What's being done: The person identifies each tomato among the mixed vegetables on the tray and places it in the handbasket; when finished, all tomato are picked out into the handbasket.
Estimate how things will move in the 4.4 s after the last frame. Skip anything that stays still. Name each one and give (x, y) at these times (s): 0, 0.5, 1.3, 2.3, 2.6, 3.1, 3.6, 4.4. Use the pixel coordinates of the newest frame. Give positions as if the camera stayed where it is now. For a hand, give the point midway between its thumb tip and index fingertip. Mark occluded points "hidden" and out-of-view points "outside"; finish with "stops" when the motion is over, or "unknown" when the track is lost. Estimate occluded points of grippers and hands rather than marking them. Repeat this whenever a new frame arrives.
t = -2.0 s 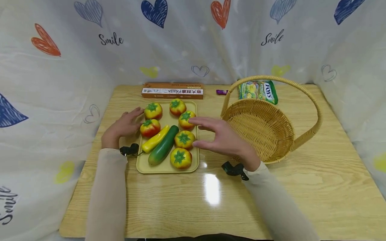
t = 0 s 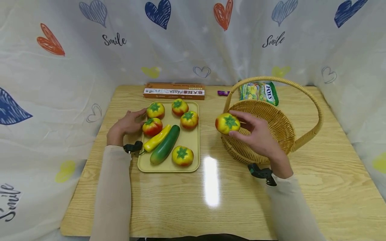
yellow-red tomato: (227, 124) (235, 127) (236, 120) stops
yellow-red tomato: (183, 156) (183, 156) (183, 156) (183, 156) (180, 157) (220, 148) (253, 143) (236, 137)
right hand: (227, 123) (235, 127) (228, 128) (183, 156) (180, 156) (222, 148) (253, 143) (238, 138)

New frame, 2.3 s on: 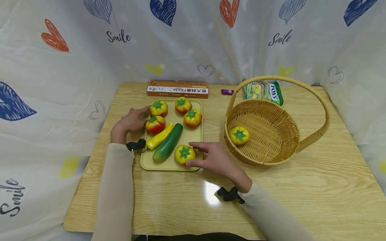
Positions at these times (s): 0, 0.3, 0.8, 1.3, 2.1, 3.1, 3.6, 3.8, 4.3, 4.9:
yellow-red tomato: (185, 155) (184, 156) (225, 148) (258, 143) (241, 137) stops
yellow-red tomato: (192, 118) (192, 118) (192, 118) (192, 118) (192, 118) (192, 118) (192, 118) (192, 118) (191, 120) (206, 127)
right hand: (186, 154) (183, 155) (225, 148) (258, 143) (241, 138) (196, 116) (187, 109) (188, 113) (191, 117) (208, 125)

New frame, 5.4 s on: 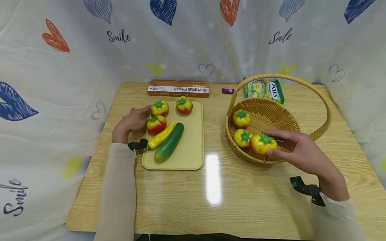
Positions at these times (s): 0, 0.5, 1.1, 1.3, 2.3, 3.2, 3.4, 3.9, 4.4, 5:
yellow-red tomato: (263, 144) (251, 145) (247, 139) (238, 125) stops
yellow-red tomato: (184, 105) (184, 105) (184, 105) (184, 105) (184, 105) (185, 104) (189, 108) (241, 131) (276, 146) (254, 146)
right hand: (263, 142) (250, 144) (244, 134) (243, 132) (179, 96) (182, 102) (187, 106) (242, 131) (273, 145) (252, 146)

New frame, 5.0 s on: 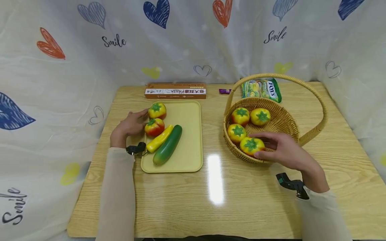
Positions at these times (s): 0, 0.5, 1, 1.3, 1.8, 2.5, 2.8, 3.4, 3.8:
yellow-red tomato: (252, 146) (243, 142) stops
yellow-red tomato: (157, 111) (157, 111) (157, 111) (157, 111) (157, 111) (158, 108) (164, 111) (244, 120) (259, 123)
right hand: (250, 146) (243, 141) (215, 129) (181, 115) (152, 104) (157, 105) (164, 107) (245, 120) (259, 121)

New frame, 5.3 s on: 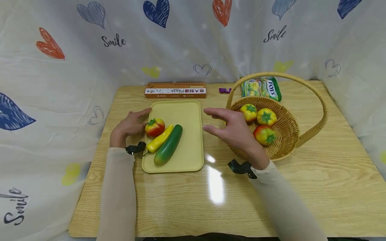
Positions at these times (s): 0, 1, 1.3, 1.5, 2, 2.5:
mostly red tomato: (155, 128) (154, 127) (154, 125) (155, 123) (188, 134) (251, 142)
right hand: (202, 119) (152, 120) (152, 121) (155, 120) (189, 133) (249, 140)

